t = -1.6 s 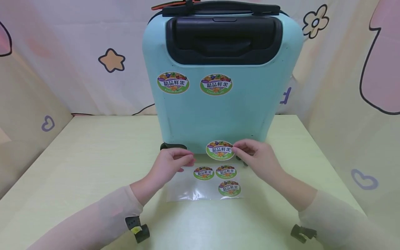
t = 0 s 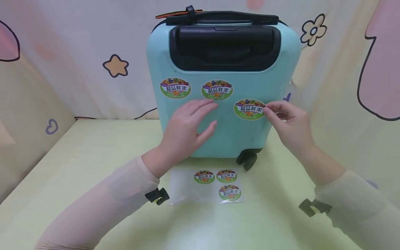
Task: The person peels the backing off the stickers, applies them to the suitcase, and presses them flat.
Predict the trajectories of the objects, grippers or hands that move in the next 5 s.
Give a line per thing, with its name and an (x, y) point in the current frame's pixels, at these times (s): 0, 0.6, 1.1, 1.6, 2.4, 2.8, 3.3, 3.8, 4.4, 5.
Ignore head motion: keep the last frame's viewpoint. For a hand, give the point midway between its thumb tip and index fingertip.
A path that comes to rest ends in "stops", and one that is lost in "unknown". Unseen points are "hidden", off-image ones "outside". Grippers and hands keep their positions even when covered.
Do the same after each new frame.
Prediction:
oval fruit sticker: (250, 109) (254, 96) (256, 94) (255, 93) stops
left hand: (218, 114) (233, 83) (237, 78) (238, 81) unknown
right hand: (262, 110) (266, 98) (266, 95) (267, 95) (265, 94) (266, 94) (267, 99) (238, 117) (239, 117) (243, 116)

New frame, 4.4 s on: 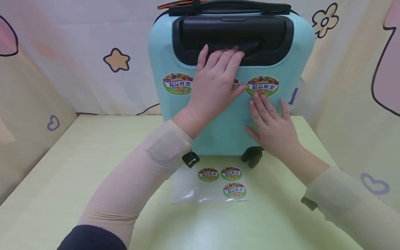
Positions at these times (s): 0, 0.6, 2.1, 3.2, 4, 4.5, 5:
right hand: (245, 115) (250, 114) (242, 108) (250, 105) (260, 105) (246, 103) (244, 100)

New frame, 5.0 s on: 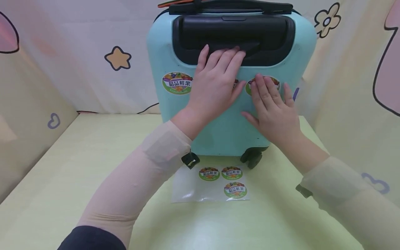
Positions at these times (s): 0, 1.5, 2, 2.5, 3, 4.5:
left hand: (243, 69) (239, 97) (216, 153) (201, 166) (200, 170) (211, 176)
right hand: (244, 100) (259, 105) (240, 143) (227, 175) (224, 183) (212, 178)

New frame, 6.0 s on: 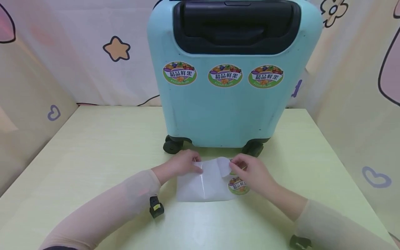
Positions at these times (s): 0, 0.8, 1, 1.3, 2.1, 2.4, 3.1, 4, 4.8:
oval fruit sticker: (224, 167) (226, 154) (221, 151) (226, 140) (204, 128) (192, 120) (181, 101) stops
left hand: (203, 166) (210, 155) (221, 153) (221, 149) (194, 129) (179, 116) (162, 90) (166, 87) (167, 85)
right hand: (230, 164) (235, 153) (228, 152) (220, 149) (218, 127) (208, 121) (195, 102) stops

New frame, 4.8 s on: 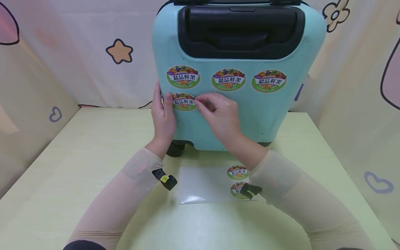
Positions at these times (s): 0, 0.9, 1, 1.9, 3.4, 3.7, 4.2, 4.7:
left hand: (170, 88) (175, 87) (176, 87) (172, 85) (198, 40) stops
right hand: (197, 104) (198, 104) (198, 104) (188, 115) (182, 113) (184, 114) (189, 116) (176, 120)

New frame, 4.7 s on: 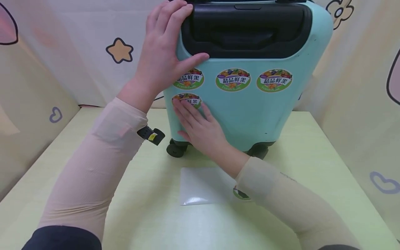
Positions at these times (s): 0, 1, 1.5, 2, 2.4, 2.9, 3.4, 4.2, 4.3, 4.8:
white backing sheet with stickers: (219, 185) (219, 185) (219, 185) (219, 185) (219, 185) (219, 185) (219, 185) (219, 185) (219, 185) (213, 174)
left hand: (201, 39) (201, 39) (201, 38) (201, 37) (200, 37) (197, 38) (187, 70) (200, 162) (203, 168) (224, 188)
right hand: (179, 120) (188, 121) (182, 122) (190, 120) (194, 120) (205, 131) (232, 162) (241, 189) (240, 189) (233, 181)

